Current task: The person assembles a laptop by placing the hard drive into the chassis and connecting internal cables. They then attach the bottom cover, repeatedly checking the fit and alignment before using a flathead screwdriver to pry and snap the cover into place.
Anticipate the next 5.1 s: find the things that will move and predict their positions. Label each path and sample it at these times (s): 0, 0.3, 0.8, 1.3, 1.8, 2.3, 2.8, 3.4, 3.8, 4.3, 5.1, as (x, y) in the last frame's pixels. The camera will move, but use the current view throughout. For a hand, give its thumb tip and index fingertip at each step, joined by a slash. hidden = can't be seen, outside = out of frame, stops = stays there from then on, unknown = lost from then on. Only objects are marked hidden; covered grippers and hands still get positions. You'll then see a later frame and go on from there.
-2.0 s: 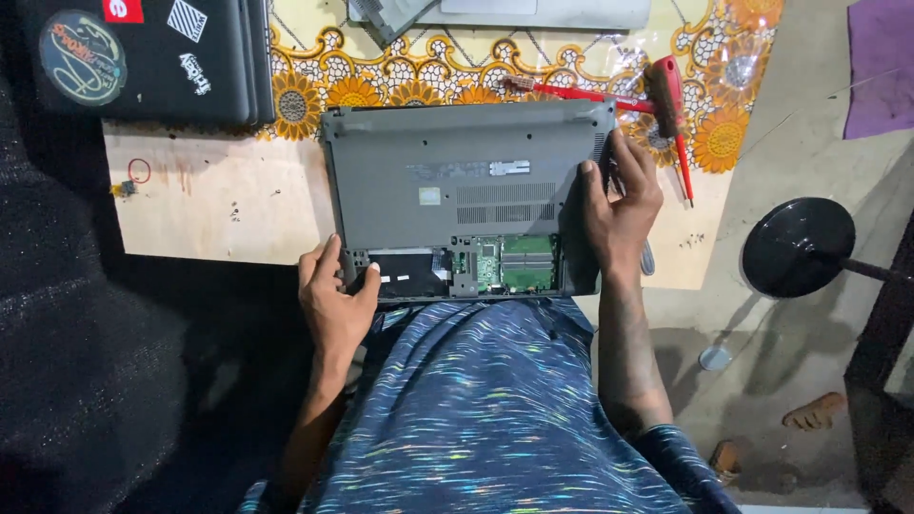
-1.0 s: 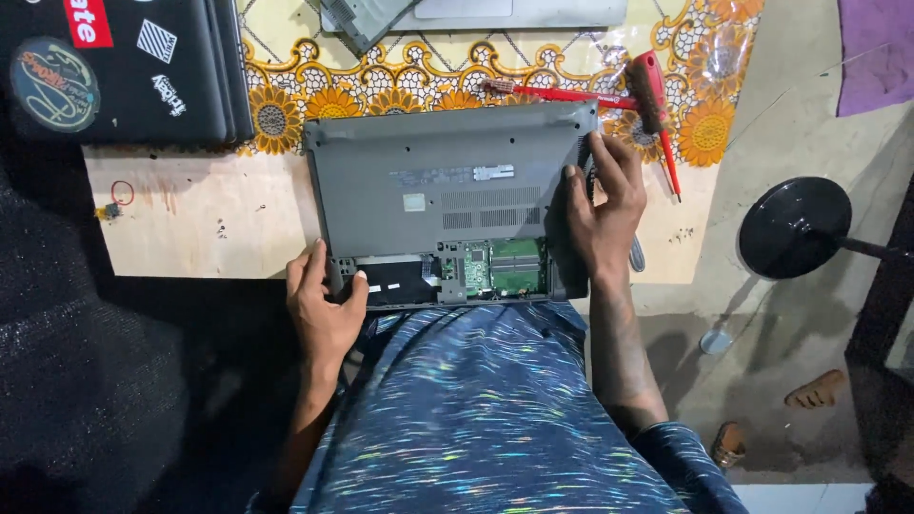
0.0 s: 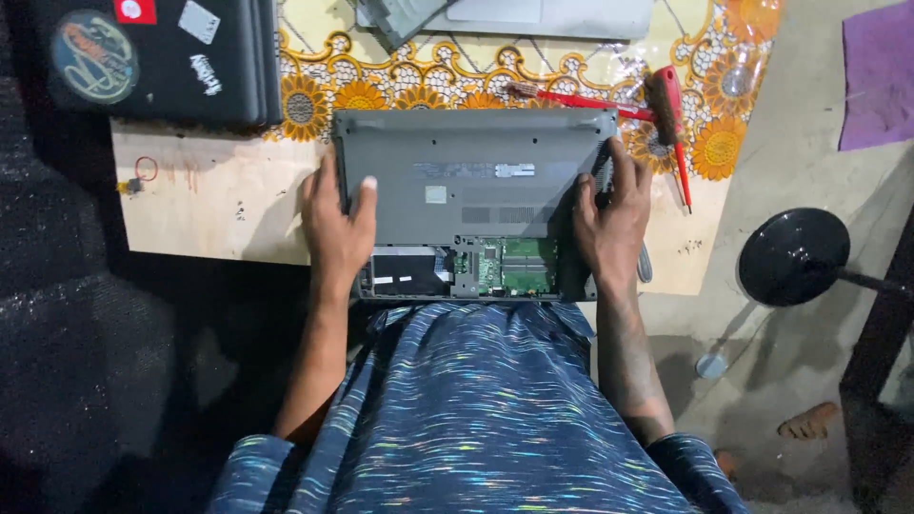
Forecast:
dark gray laptop with open bottom bay: (476, 203) (472, 207) (477, 219) (473, 253) (471, 282) (480, 269) (482, 244) (486, 204) (485, 197) (488, 212) (484, 220)
left hand: (365, 179)/(329, 154) (368, 156)/(331, 141) (343, 163)/(327, 160) (324, 248)/(295, 204) (274, 300)/(243, 233) (305, 294)/(276, 232) (302, 263)/(280, 203) (304, 203)/(280, 144) (306, 173)/(308, 128) (299, 201)/(291, 141) (295, 206)/(268, 151)
right hand: (589, 178)/(612, 137) (588, 177)/(619, 139) (622, 183)/(628, 157) (640, 265)/(651, 237) (668, 343)/(695, 286) (673, 310)/(690, 258) (672, 278)/(691, 233) (689, 209)/(685, 176) (686, 206)/(680, 170) (694, 221)/(679, 193) (693, 238)/(689, 208)

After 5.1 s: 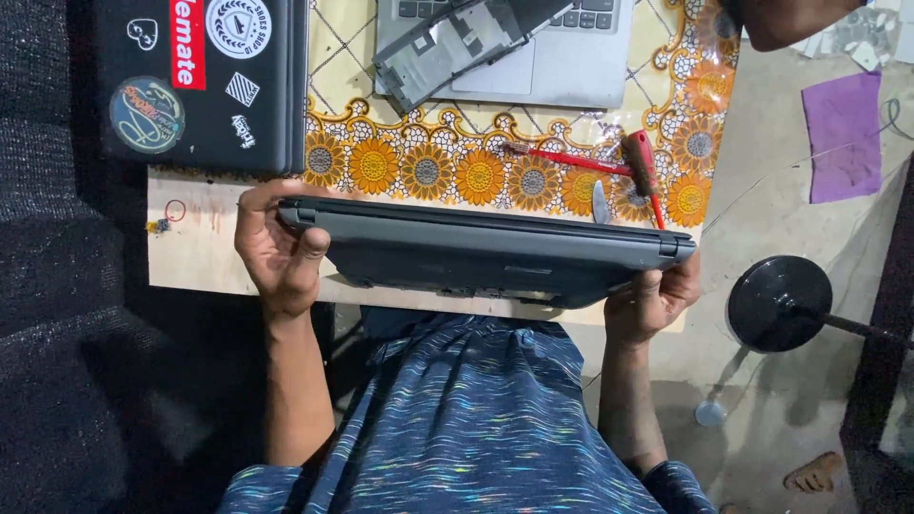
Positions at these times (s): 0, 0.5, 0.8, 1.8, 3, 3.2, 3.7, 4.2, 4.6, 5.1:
dark gray laptop with open bottom bay: (483, 254) (485, 267) (484, 271) (494, 273) (460, 246) (460, 245) (461, 244) (465, 234) (476, 227) (510, 221)
left hand: (322, 240)/(301, 195) (340, 267)/(301, 227) (341, 271)/(297, 233) (337, 278)/(279, 245) (346, 207)/(325, 188) (348, 208)/(329, 187) (354, 216)/(339, 197) (447, 223)/(442, 191) (567, 275)/(561, 189) (585, 271)/(571, 189)
right hand: (660, 270)/(657, 246) (637, 295)/(650, 259) (659, 309)/(662, 262) (677, 293)/(695, 280) (561, 185)/(579, 167) (556, 188)/(578, 168) (553, 191)/(571, 182) (604, 277)/(604, 284) (573, 317)/(582, 320) (578, 312)/(592, 303)

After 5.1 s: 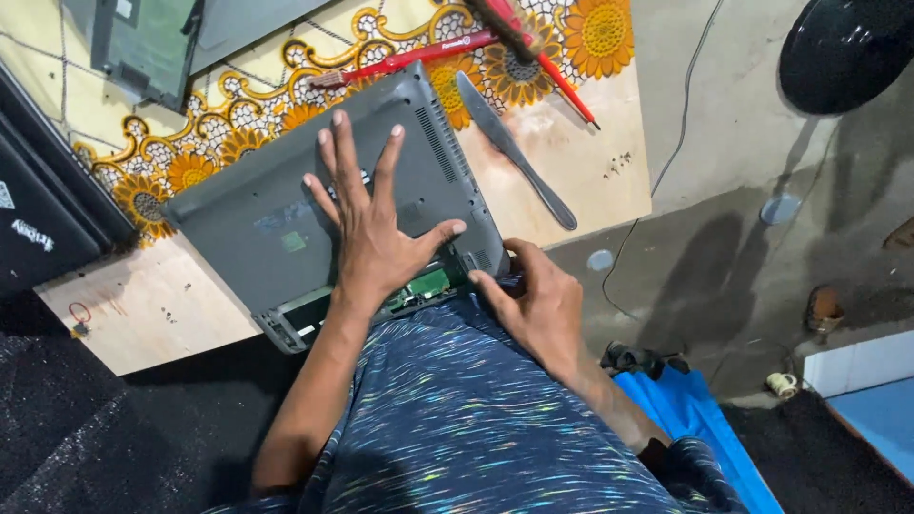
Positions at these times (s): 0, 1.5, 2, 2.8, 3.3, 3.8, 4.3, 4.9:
dark gray laptop with open bottom bay: (343, 211) (348, 201) (340, 217) (328, 219) (321, 224) (330, 217) (329, 214) (329, 228)
left hand: (469, 222)/(399, 130) (350, 203)/(303, 159) (231, 271)/(192, 255) (203, 273)/(140, 263) (199, 283)/(121, 264) (210, 275)/(156, 254) (225, 275)/(178, 258) (193, 211)/(144, 195)
right hand: (476, 277)/(501, 248) (490, 268)/(497, 232) (487, 280)/(499, 237) (493, 270)/(505, 222) (491, 268)/(504, 216) (454, 238)/(476, 185) (421, 201)/(444, 136) (400, 113)/(414, 56)

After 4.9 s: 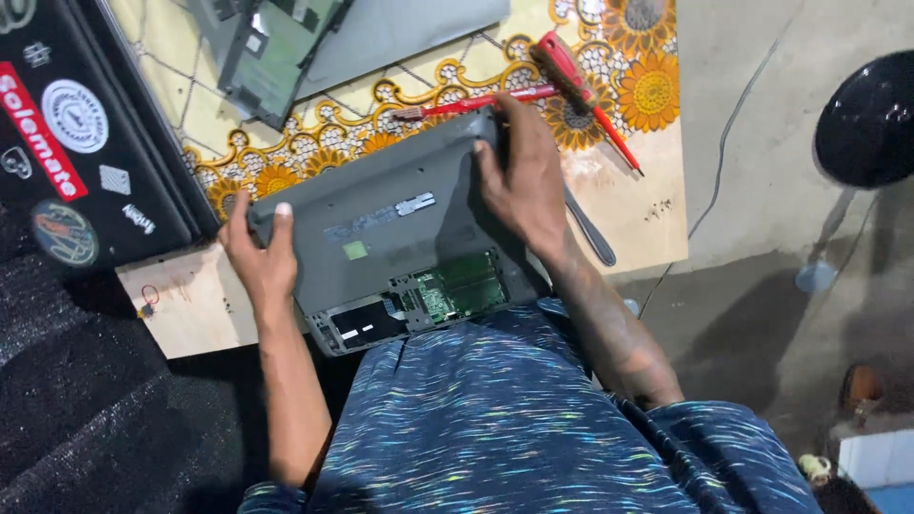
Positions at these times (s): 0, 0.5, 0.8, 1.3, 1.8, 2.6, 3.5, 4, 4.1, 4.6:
dark gray laptop with open bottom bay: (397, 236) (371, 269) (366, 295) (358, 315) (342, 319) (342, 323) (329, 332) (328, 334) (328, 335) (316, 353)
left hand: (279, 210)/(241, 192) (238, 277)/(215, 238) (248, 334)/(223, 288) (250, 344)/(219, 304) (273, 312)/(246, 285) (280, 332)/(239, 304) (322, 341)/(293, 316) (331, 346)/(295, 319) (355, 346)/(314, 314) (409, 349)/(371, 320)
right hand: (479, 141)/(497, 95) (496, 191)/(495, 144) (517, 250)/(504, 207) (507, 271)/(513, 231) (419, 272)/(428, 234) (432, 296)/(431, 251) (437, 324)/(442, 264) (463, 310)/(458, 263) (458, 313)/(452, 265) (428, 350)/(432, 291)

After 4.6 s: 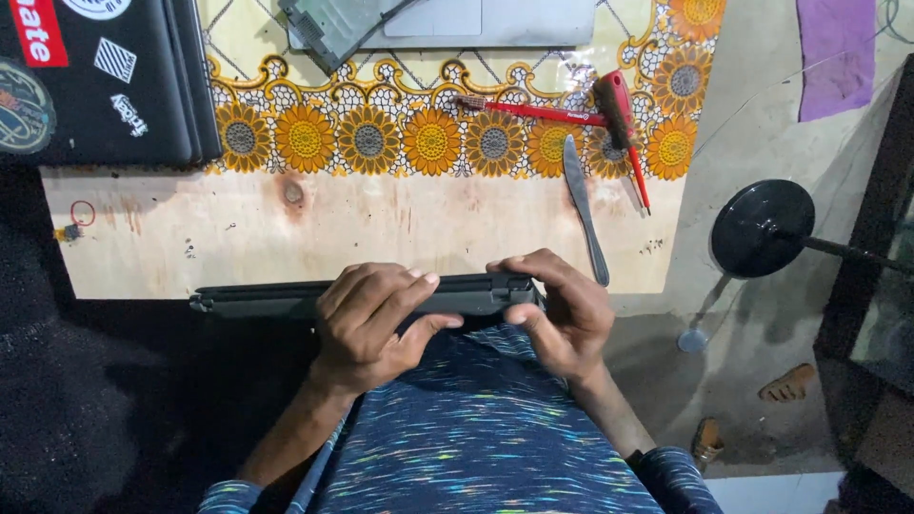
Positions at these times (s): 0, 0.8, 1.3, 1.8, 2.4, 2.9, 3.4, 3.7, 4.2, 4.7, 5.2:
dark gray laptop with open bottom bay: (371, 303) (386, 302) (416, 302) (433, 304) (429, 306) (427, 301) (425, 303) (390, 307) (353, 313) (349, 318) (326, 342)
left hand: (458, 319)/(438, 280) (430, 323)/(408, 286) (491, 331)/(468, 285) (484, 315)/(461, 283) (479, 317)/(463, 284) (488, 321)/(466, 268) (501, 331)/(480, 270) (434, 328)/(420, 283) (406, 321)/(387, 291) (174, 342)/(162, 280) (139, 399)/(95, 339)
right hand: (507, 315)/(510, 262) (476, 327)/(505, 292) (483, 321)/(513, 293) (488, 312)/(512, 285) (482, 315)/(489, 283) (483, 322)/(492, 277) (489, 328)/(492, 277) (475, 329)/(489, 272) (434, 320)/(447, 281) (465, 324)/(486, 282) (528, 354)/(567, 297)

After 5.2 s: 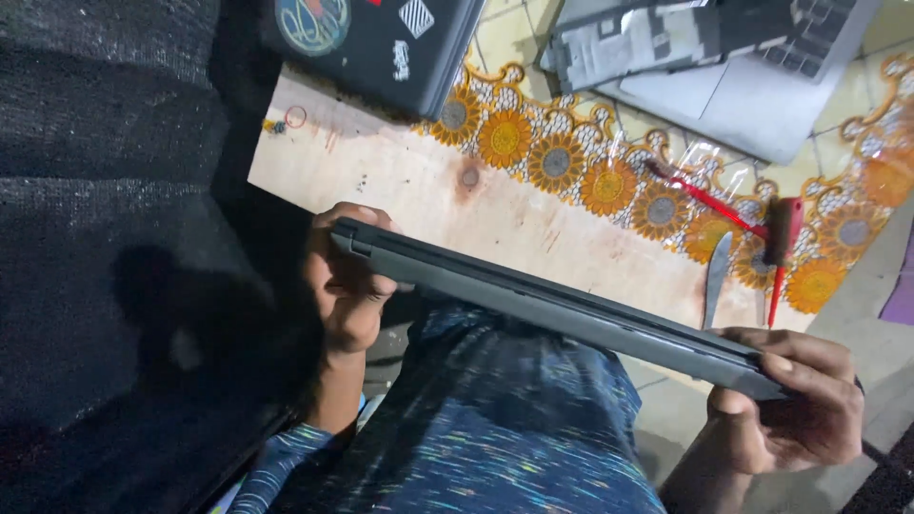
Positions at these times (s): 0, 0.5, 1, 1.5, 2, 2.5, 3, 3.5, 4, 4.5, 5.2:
dark gray laptop with open bottom bay: (557, 307) (600, 302) (596, 297) (574, 299) (554, 296) (582, 254) (576, 232) (579, 220) (580, 224) (567, 243) (582, 239)
left hand: (394, 282)/(370, 220) (449, 278)/(426, 218) (436, 282)/(415, 219) (440, 284)/(424, 231) (433, 291)/(419, 226) (457, 236)/(448, 209) (474, 183)/(451, 150) (482, 189)/(459, 159) (481, 204)/(456, 169) (471, 216)/(452, 182) (492, 212)/(478, 179)
right hand: (728, 396)/(778, 364) (756, 377)/(800, 359) (567, 313)/(608, 273) (559, 318)/(599, 282) (557, 312)/(598, 280) (562, 273)/(611, 239) (595, 151)/(612, 143) (586, 159)/(600, 155) (581, 151)/(605, 153) (578, 177)/(595, 164) (608, 184)/(623, 160)

